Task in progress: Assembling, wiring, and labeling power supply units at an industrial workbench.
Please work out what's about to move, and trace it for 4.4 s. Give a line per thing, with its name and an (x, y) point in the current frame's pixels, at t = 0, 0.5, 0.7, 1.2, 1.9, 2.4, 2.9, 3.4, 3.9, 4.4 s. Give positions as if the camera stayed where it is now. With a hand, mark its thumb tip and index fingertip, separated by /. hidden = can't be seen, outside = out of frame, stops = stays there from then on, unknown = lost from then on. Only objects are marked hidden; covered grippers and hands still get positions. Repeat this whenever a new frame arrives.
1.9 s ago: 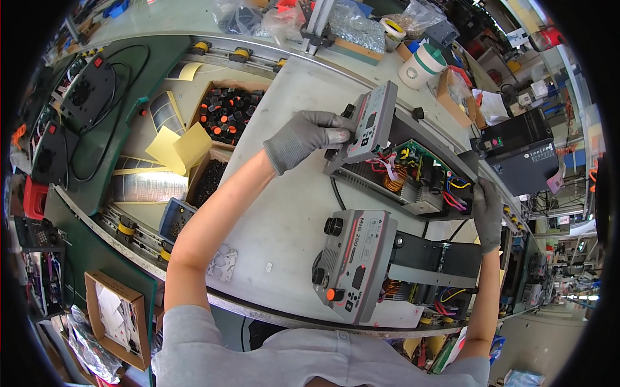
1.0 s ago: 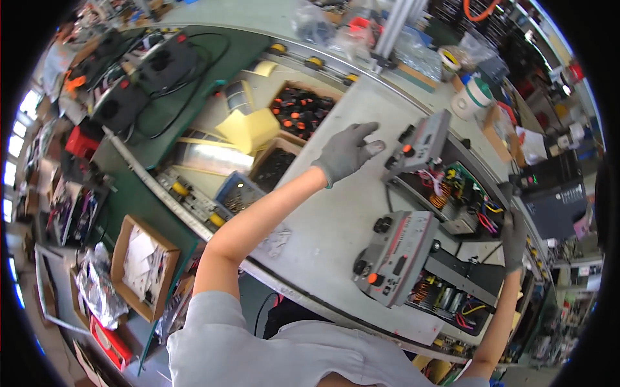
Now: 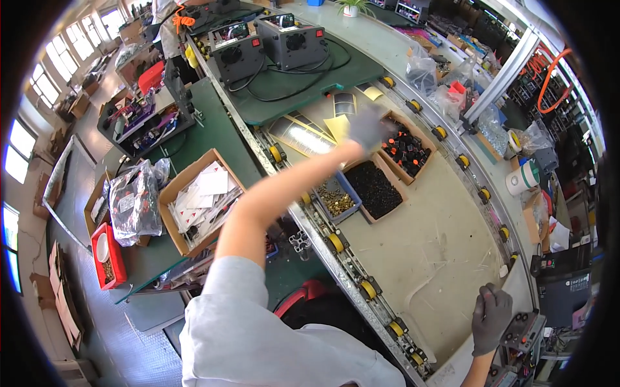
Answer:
gray MIG welder with control panel: (523, 341) outside stops
gray MIG welder with control panel: (504, 377) outside stops
light gray conveyor pallet: (504, 334) outside stops
dark green conveyor pallet: (286, 68) (287, 74) (297, 81) (350, 155) (428, 258) (440, 280) stops
open dark gray power supply unit: (235, 53) (236, 53) (245, 56) (295, 112) (407, 264) (401, 306) (418, 305) (438, 333) stops
open dark gray power supply unit: (292, 42) (292, 43) (303, 47) (370, 103) (484, 243) (495, 267) (501, 268) (501, 268) (492, 258) (492, 272)
left hand: (392, 132)/(388, 119) (276, 110)/(281, 96) (285, 129)/(292, 107) (365, 234)/(363, 201) (410, 299)/(453, 287) (358, 324)/(390, 314) (378, 338)/(412, 317) (463, 331)/(493, 307) (478, 281)/(487, 265) (482, 292)/(494, 284)
right hand: (482, 299)/(484, 291) (460, 302)/(463, 294) (455, 294)/(459, 288) (423, 291)/(426, 285) (439, 322)/(445, 311) (444, 303)/(455, 290) (473, 340)/(476, 337) (453, 327)/(457, 320) (454, 328)/(455, 323) (479, 338)/(480, 337)

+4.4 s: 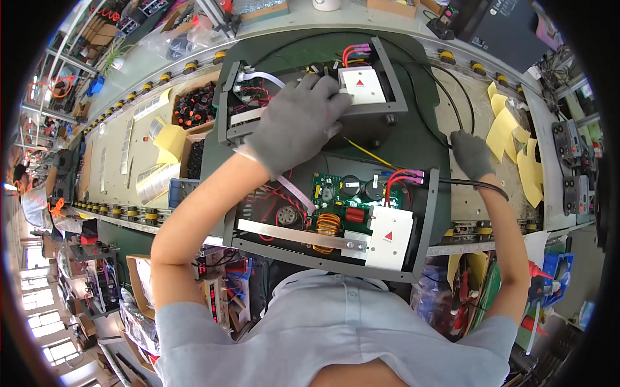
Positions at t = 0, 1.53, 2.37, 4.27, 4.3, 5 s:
open dark gray power supply unit: (312, 102) (319, 97) (309, 98) (316, 107) (316, 107) (320, 111)
blue hot glue gun: hidden (527, 295) (499, 245) (438, 74) (434, 69) (335, 14)
left hand: (338, 126)/(339, 104) (310, 196)/(311, 193) (270, 118)/(275, 105) (300, 85)/(300, 85) (301, 85)/(299, 87) (301, 94)/(308, 94)
right hand: (456, 145)/(457, 142) (526, 286)/(530, 287) (493, 293)/(514, 252) (478, 163)/(466, 125) (477, 157)/(460, 119) (389, 74)/(392, 64)

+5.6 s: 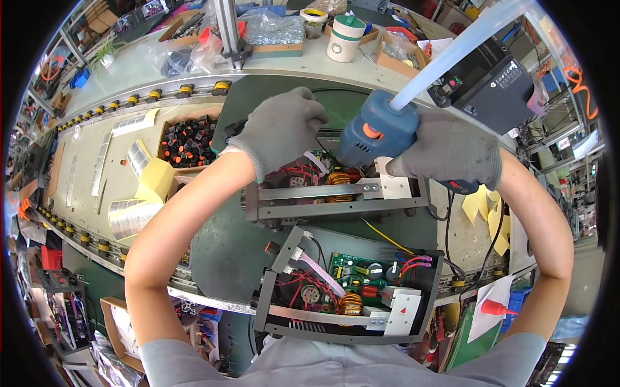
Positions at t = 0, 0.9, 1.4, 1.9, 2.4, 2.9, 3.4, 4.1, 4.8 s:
open dark gray power supply unit: (347, 288) (347, 288) (347, 288) (347, 288) (347, 288) (318, 280) (326, 290) (341, 284) (341, 284)
open dark gray power supply unit: (334, 184) (356, 183) (339, 186) (338, 179) (338, 155) stops
blue hot glue gun: (380, 131) (508, 166) (529, 322) (496, 326) (499, 338) stops
yellow-backed label sheet: (155, 181) (155, 181) (155, 181) (155, 181) (155, 181) (155, 181) (155, 181) (246, 187) (353, 247)
left hand: (312, 124)/(318, 119) (249, 155)/(257, 141) (209, 189)/(206, 167) (244, 201)/(242, 171) (234, 222)/(251, 199) (232, 269)/(246, 255) (261, 281)/(264, 245) (188, 177)/(210, 159) (357, 270)/(377, 249)
right hand: (399, 168)/(409, 149) (501, 214)/(499, 192) (527, 319)/(535, 318) (498, 324)/(499, 327) (452, 309)/(459, 287) (419, 283)/(408, 253) (381, 291)/(381, 269) (349, 227)/(318, 231) (370, 235)/(365, 207)

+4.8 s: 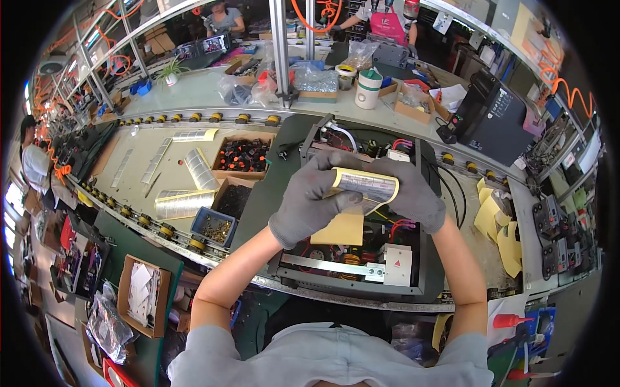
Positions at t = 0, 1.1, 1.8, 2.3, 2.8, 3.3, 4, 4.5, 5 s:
open dark gray power supply unit: (360, 155) (360, 155) (360, 155) (360, 155) (367, 154) (369, 145) stops
yellow-backed label sheet: (356, 198) (355, 232) (351, 233) (388, 197) (408, 193) (390, 194) (394, 194) stops
silver printed label: (368, 184) (366, 200) (356, 199) (386, 136) (380, 166) (357, 168) (364, 165) stops
left hand: (357, 205)/(367, 181) (364, 222)/(369, 204) (367, 221)/(373, 203) (385, 185)/(381, 174) (362, 165)/(367, 151) (372, 143)/(373, 145) stops
right hand: (369, 194)/(365, 174) (357, 218)/(377, 195) (359, 213)/(375, 198) (400, 162)/(397, 152) (406, 180)/(411, 170) (372, 179)/(379, 174) (381, 175)/(390, 173) stops

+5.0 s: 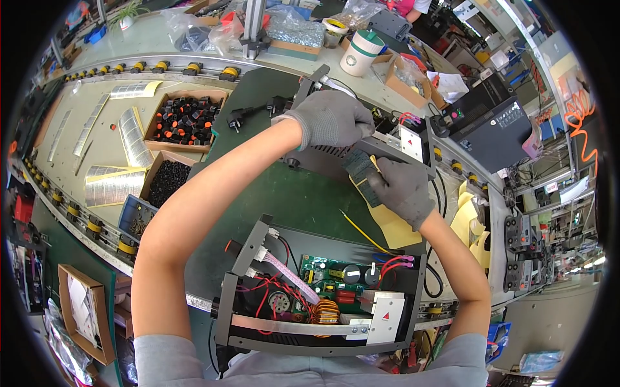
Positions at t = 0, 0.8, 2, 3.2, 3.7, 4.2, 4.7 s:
open dark gray power supply unit: (366, 134) (366, 135) (360, 148) stops
yellow-backed label sheet: (386, 205) (383, 191) outside (386, 382) outside (373, 386) (393, 372)
left hand: (366, 132)/(364, 131) (353, 146)/(381, 133) outside (381, 378)/(390, 368) outside/(389, 377) outside/(373, 375) (325, 336)/(332, 323)
right hand: (371, 174)/(381, 173) (400, 195)/(399, 187) (408, 369)/(415, 363) (420, 382)/(432, 369) (402, 378)/(416, 381) (381, 383)/(428, 342) (412, 366)/(417, 356)

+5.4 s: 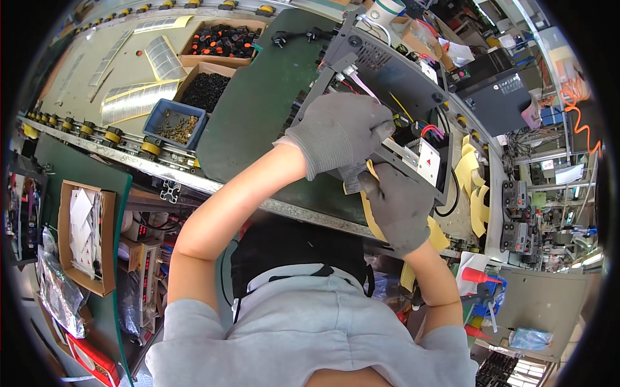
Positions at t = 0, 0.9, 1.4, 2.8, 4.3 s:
right hand: (366, 176)/(377, 174) (373, 178)/(384, 179) (372, 178)/(383, 179) (371, 187)/(384, 193) (377, 176)/(386, 180)

